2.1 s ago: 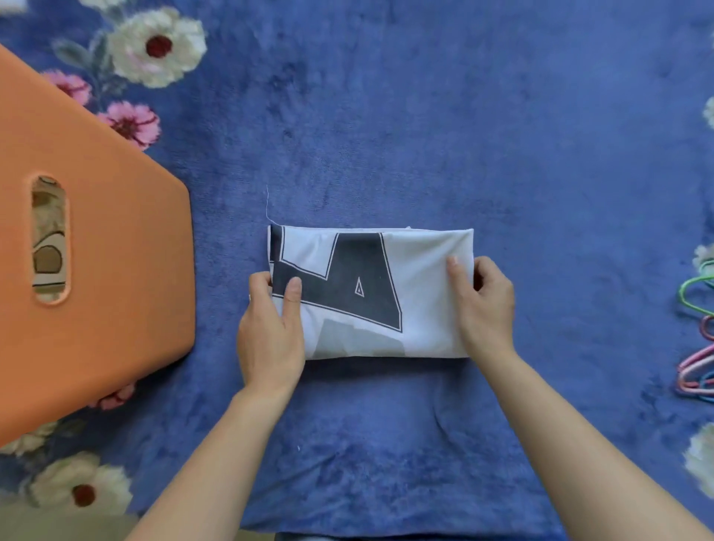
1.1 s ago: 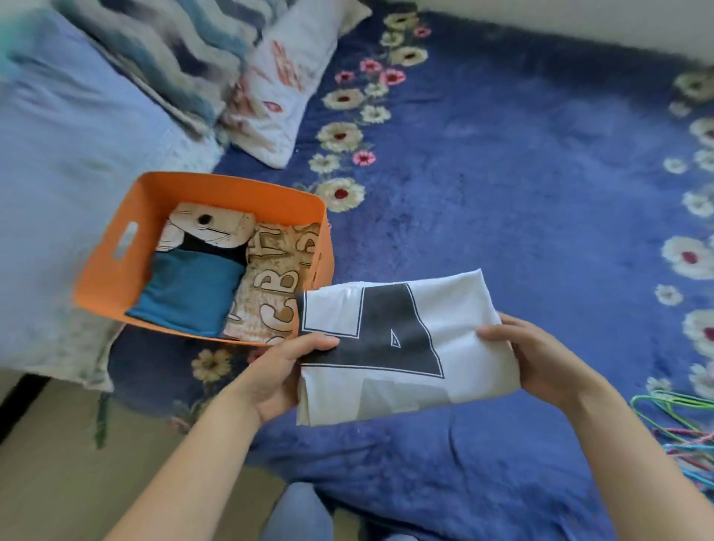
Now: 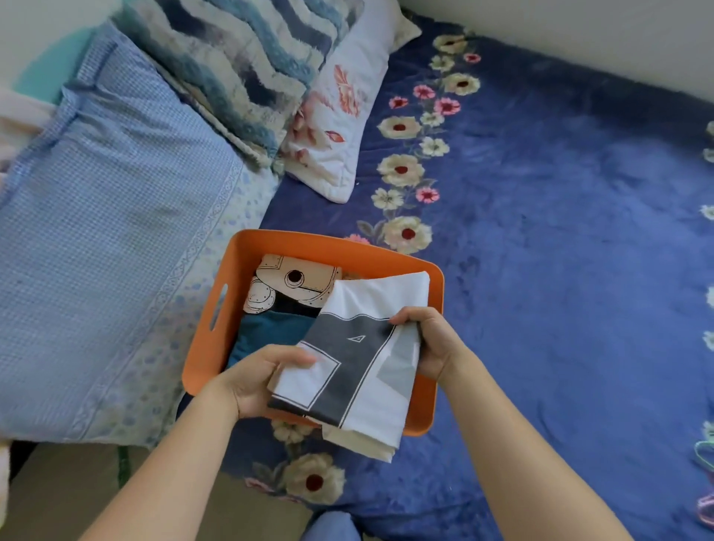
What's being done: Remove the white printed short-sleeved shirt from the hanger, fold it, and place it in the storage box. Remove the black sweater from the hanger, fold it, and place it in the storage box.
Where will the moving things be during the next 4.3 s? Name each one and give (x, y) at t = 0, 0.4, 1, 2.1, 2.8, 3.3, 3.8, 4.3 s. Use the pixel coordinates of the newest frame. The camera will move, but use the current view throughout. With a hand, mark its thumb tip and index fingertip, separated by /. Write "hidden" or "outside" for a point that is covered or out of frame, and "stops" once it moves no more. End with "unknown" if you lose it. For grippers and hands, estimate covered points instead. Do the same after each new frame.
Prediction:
white printed short-sleeved shirt: (355, 359) (368, 340) (369, 336) (392, 342) stops
left hand: (327, 364)/(340, 361) (335, 395)/(348, 378) (385, 385)/(347, 335) (455, 437)/(442, 404) outside unknown
right hand: (389, 327)/(377, 319) (403, 321)/(410, 304) (364, 324)/(361, 282) (535, 439)/(524, 394) outside unknown

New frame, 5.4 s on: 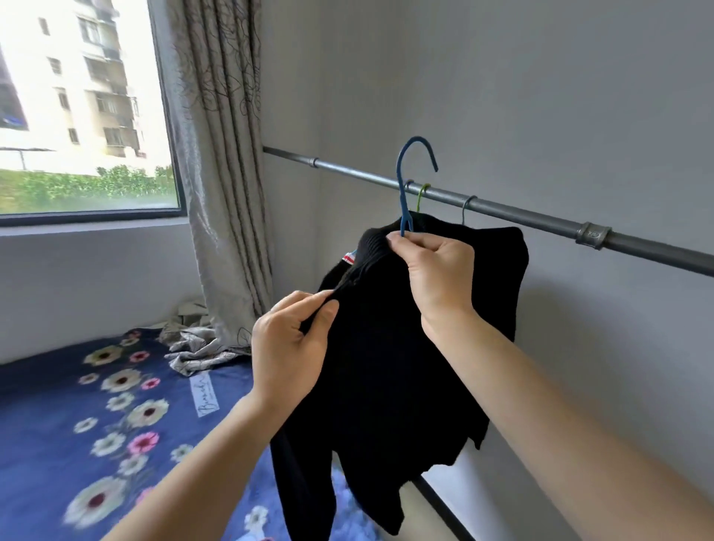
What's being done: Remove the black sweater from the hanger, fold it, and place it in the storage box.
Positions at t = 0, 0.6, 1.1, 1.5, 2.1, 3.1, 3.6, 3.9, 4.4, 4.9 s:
black turtleneck sweater: (390, 368) outside outside outside outside outside outside hidden outside outside
blue wire hanger: (405, 218) outside outside outside outside outside stops
right hand: (383, 235)/(382, 236) outside outside outside outside outside outside unknown

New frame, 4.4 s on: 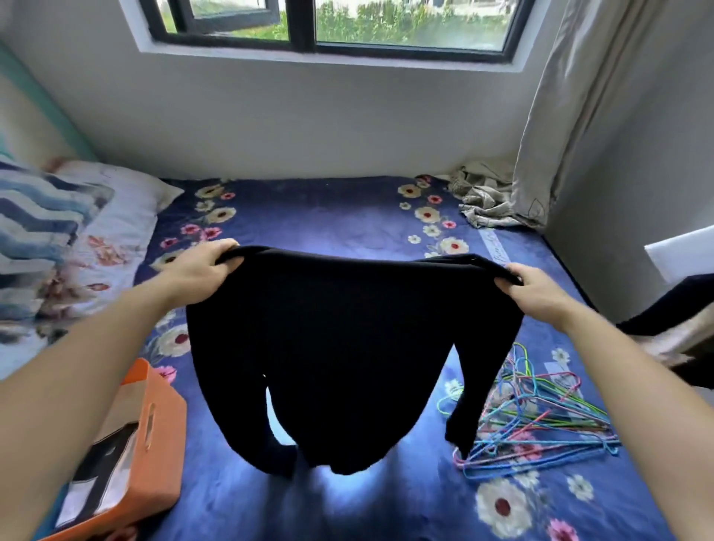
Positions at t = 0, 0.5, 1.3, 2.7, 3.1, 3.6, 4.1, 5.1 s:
black turtleneck sweater: (351, 351) (352, 225) (342, 395) (339, 388) (341, 389) stops
left hand: (240, 259)/(240, 263) (242, 188)/(237, 172) (267, 509)/(276, 493) (304, 409)/(294, 427) (336, 451)/(335, 428) (363, 477)/(352, 448) (432, 492)/(429, 453) (410, 500)/(422, 484)
right hand: (497, 283)/(503, 292) (490, 210)/(488, 206) (444, 476)/(437, 468) (362, 424)/(367, 429) (367, 442)/(382, 447) (414, 430)/(418, 437) (468, 383)/(469, 388) (399, 408)/(396, 405)

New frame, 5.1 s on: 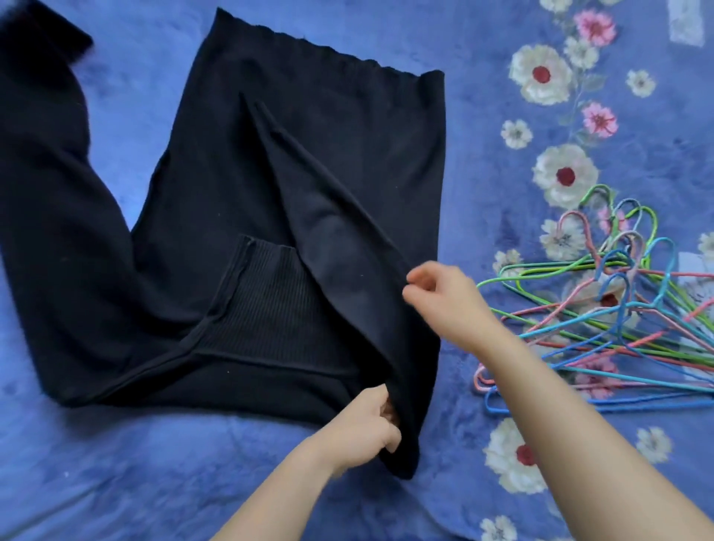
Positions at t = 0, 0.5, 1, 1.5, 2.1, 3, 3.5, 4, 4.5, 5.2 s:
black turtleneck sweater: (301, 234) (296, 232) (296, 229) (291, 233) (286, 237) (272, 237) (275, 225) (292, 232) (280, 237) (284, 243)
left hand: (389, 455)/(417, 425) (341, 291)/(349, 288) (307, 295)/(318, 283) (261, 135)/(261, 139) (59, 214)/(9, 219) (171, 323)/(203, 243) (141, 353)/(203, 269) (199, 311)/(203, 279) (103, 405)/(125, 354) (143, 370)/(134, 374)
right hand: (407, 287)/(403, 279) (362, 397)/(375, 390) (373, 332)/(376, 350) (316, 252)/(315, 245) (258, 236)/(277, 195) (235, 140)/(232, 121) (353, 112)/(355, 103) (395, 164)/(408, 149) (410, 389)/(400, 339) (397, 396)/(383, 388)

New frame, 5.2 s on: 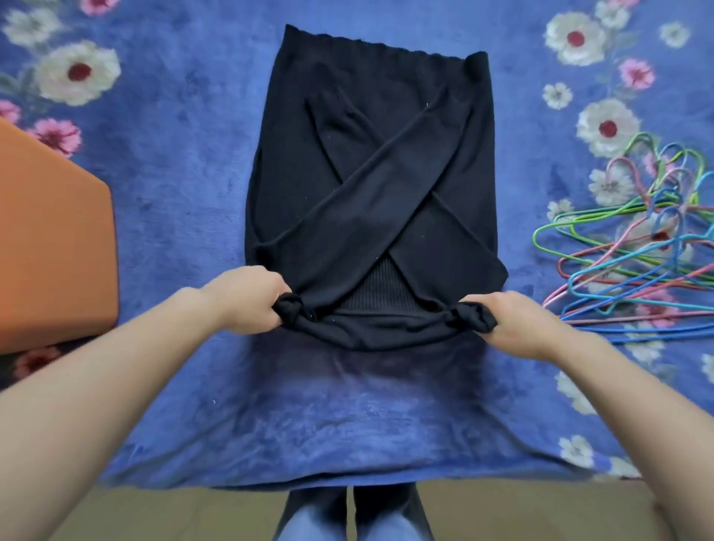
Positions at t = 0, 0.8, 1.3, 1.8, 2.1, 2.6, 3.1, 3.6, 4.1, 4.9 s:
black turtleneck sweater: (374, 201) (386, 262) (377, 260) (371, 250) (379, 245) (379, 243) (375, 251) (374, 244) (300, 242) (292, 242)
left hand: (271, 312)/(266, 315) (289, 206)/(285, 213) (296, 180)/(302, 194) (283, 139)/(276, 167) (333, 188)/(328, 156) (346, 221)/(318, 178) (415, 286)/(390, 252) (400, 279)/(393, 247) (216, 250)/(263, 256) (289, 287)/(256, 253)
right hand: (478, 324)/(463, 320) (479, 232)/(475, 225) (475, 195)/(474, 201) (472, 154)/(479, 172) (430, 188)/(441, 156) (439, 254)/(447, 208) (485, 237)/(503, 236) (455, 232)/(444, 227) (245, 284)/(247, 252) (281, 203)/(268, 170)

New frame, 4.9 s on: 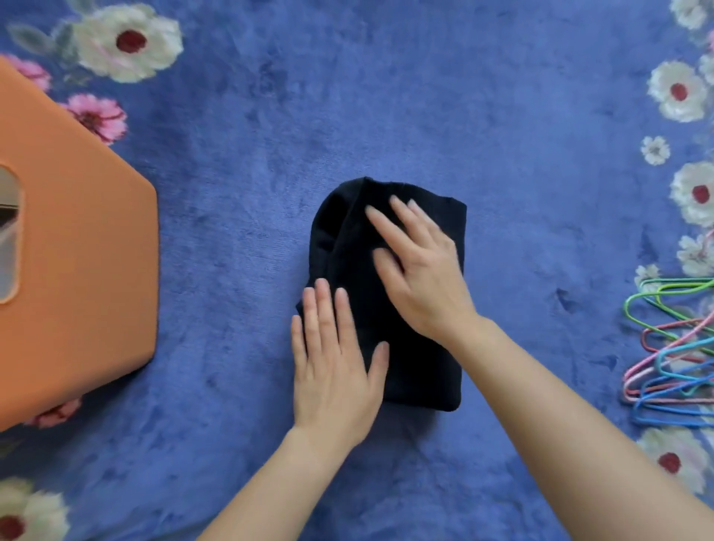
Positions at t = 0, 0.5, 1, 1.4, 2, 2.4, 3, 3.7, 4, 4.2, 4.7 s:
black turtleneck sweater: (386, 292) (374, 293) (380, 297) (408, 464) hidden hidden outside outside outside outside outside
left hand: (374, 343)/(333, 295) (351, 345)/(308, 295) (343, 295)/(328, 288) (321, 451)/(344, 415) unknown
right hand: (382, 247)/(369, 205) (346, 235)/(343, 190) (422, 311)/(411, 313) (495, 451)/(439, 428) unknown

